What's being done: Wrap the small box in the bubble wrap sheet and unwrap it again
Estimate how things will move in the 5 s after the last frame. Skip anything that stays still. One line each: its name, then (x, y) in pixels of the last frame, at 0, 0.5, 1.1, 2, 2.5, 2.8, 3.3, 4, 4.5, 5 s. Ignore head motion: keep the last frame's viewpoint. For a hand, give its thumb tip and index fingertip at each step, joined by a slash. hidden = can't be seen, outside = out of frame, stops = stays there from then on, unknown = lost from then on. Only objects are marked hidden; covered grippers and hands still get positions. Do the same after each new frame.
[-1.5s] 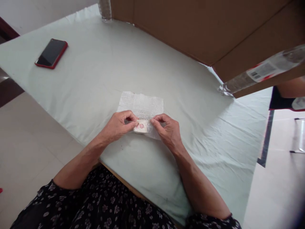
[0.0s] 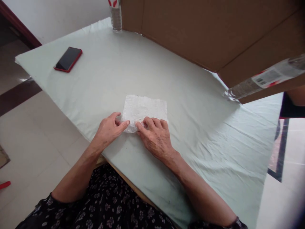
small cream box with red logo: (139, 126) (139, 126) (140, 127) (147, 128) (149, 129) (149, 129) hidden hidden hidden hidden
bubble wrap sheet: (145, 114) (146, 115) (151, 114) (154, 118) (155, 119) (153, 118) (149, 114) (147, 114) stops
left hand: (129, 121)/(121, 115) (131, 121)/(122, 126) (139, 119)/(134, 120) (144, 126)/(146, 125) (145, 128)/(149, 126) (146, 128)/(148, 127) (146, 128)/(148, 127) (145, 129)/(149, 117) (143, 130)/(152, 120) (144, 129)/(152, 124)
right hand: (142, 128)/(138, 125) (142, 128)/(137, 125) (141, 131)/(138, 122) (172, 129)/(171, 127) (161, 128)/(171, 119) (158, 127)/(169, 113) (150, 125)/(158, 110) (153, 136)/(148, 115) (157, 121)/(154, 113) (156, 115)/(153, 112)

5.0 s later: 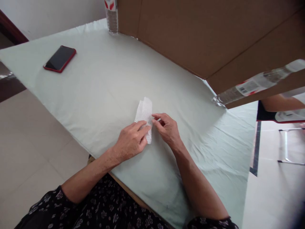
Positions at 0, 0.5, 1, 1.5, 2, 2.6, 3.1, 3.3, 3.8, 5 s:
small cream box with red logo: hidden (144, 132) (145, 133) (144, 133) (143, 137) (146, 132) (148, 122) (149, 121) (148, 122) (146, 126)
bubble wrap sheet: (144, 118) (144, 119) (145, 118) (146, 124) (143, 135) (145, 132) (147, 119) (149, 118) (148, 121) (147, 122)
left hand: (142, 133)/(150, 129) (142, 134)/(151, 128) (141, 133)/(149, 126) (140, 131)/(138, 120) (144, 133)/(143, 128) (138, 132)/(144, 124) (147, 117)/(144, 120) (147, 125)/(150, 113) (148, 127)/(148, 108) (145, 125)/(146, 109)
right hand: (153, 120)/(151, 116) (144, 109)/(149, 109) (146, 106)/(147, 107) (151, 114)/(147, 117) (148, 139)/(141, 135) (150, 134)/(143, 127) (146, 126)/(148, 111) (147, 125)/(150, 111) (148, 125)/(148, 114) (152, 121)/(154, 109)

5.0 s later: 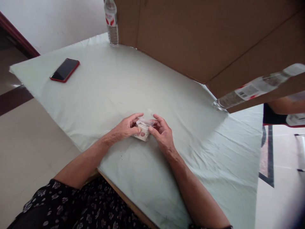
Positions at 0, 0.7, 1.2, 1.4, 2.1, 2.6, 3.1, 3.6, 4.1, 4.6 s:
left hand: (141, 131)/(143, 114) (142, 131)/(143, 115) (142, 131)/(144, 116) (142, 131)/(145, 116) (142, 129)/(146, 123) (143, 128)/(146, 125) (142, 125)/(145, 124) (142, 124)/(145, 122) (136, 120)/(141, 115) (134, 133)/(143, 113)
right hand: (148, 127)/(151, 114) (145, 131)/(149, 117) (146, 129)/(148, 119) (149, 123)/(147, 119) (149, 120)/(148, 124) (148, 124)/(147, 126) (143, 130)/(141, 131) (143, 140)/(147, 116) (148, 137)/(150, 119) (149, 141)/(153, 116)

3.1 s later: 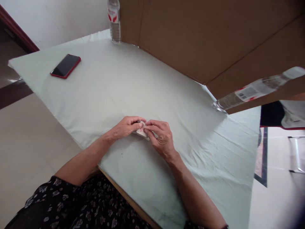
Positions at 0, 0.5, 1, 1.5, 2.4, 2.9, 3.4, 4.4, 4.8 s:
small cream box with red logo: (142, 130) (144, 129) (149, 129) (149, 129) (146, 126) (145, 126) (144, 125) (148, 129) (146, 135)
bubble wrap sheet: (142, 129) (143, 129) (147, 128) (147, 128) (145, 126) (144, 126) (143, 125) (148, 127) (148, 127)
left hand: (144, 124)/(147, 123) (144, 122)/(146, 121) (138, 118)/(142, 114) (136, 132)/(145, 112) (139, 130)/(147, 114) (139, 131)/(147, 113) (139, 131)/(149, 112) (146, 133)/(147, 109) (146, 129)/(147, 118)
right hand: (145, 128)/(142, 130) (144, 138)/(149, 115) (149, 136)/(151, 118) (150, 140)/(155, 115) (146, 132)/(154, 116) (146, 133)/(153, 116) (148, 125)/(145, 126) (157, 104)/(154, 108) (157, 97)/(155, 101)

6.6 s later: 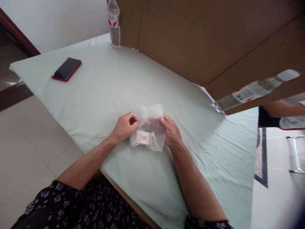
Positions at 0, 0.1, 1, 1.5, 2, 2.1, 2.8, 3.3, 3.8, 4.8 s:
small cream box with red logo: (143, 138) (144, 138) (147, 130) (147, 130) (147, 130) (147, 130) (184, 135) (188, 140) (188, 140) (156, 132)
bubble wrap sheet: (148, 128) (149, 127) (150, 120) (150, 122) (146, 129) stops
left hand: (138, 124)/(137, 122) (136, 122)/(136, 120) (129, 118)/(129, 118) (140, 128)/(141, 121) (134, 133)/(135, 129) (134, 136)/(134, 130) (137, 146)/(138, 124) (136, 146)/(139, 122) (141, 143)/(144, 126) (140, 146)/(141, 122)
right hand: (159, 116)/(159, 121) (160, 115)/(161, 120) (169, 113)/(170, 117) (155, 127)/(158, 117) (153, 160)/(149, 154) (156, 153)/(153, 151) (182, 141)/(187, 129) (148, 150)/(152, 131) (147, 153)/(151, 133) (154, 138)/(156, 126)

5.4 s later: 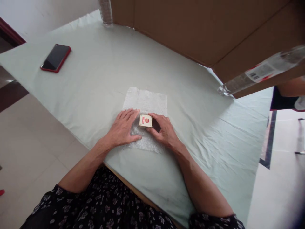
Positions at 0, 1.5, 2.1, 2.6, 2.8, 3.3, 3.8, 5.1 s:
bubble wrap sheet: (144, 119) (144, 121) (143, 120) (143, 120) (143, 120) (145, 116) (145, 109) (146, 112)
left hand: (140, 136)/(140, 111) (130, 146)/(135, 131) (134, 146)/(138, 139) (132, 145)/(137, 141) (129, 143)/(134, 142) (139, 138)/(139, 132) (142, 122)/(143, 121) (145, 121)/(143, 122)
right hand: (148, 127)/(146, 114) (149, 149)/(149, 137) (154, 145)/(152, 145) (154, 145)/(149, 146) (153, 147)/(151, 147) (154, 136)/(151, 136) (153, 121)/(155, 123) (152, 120)/(154, 122)

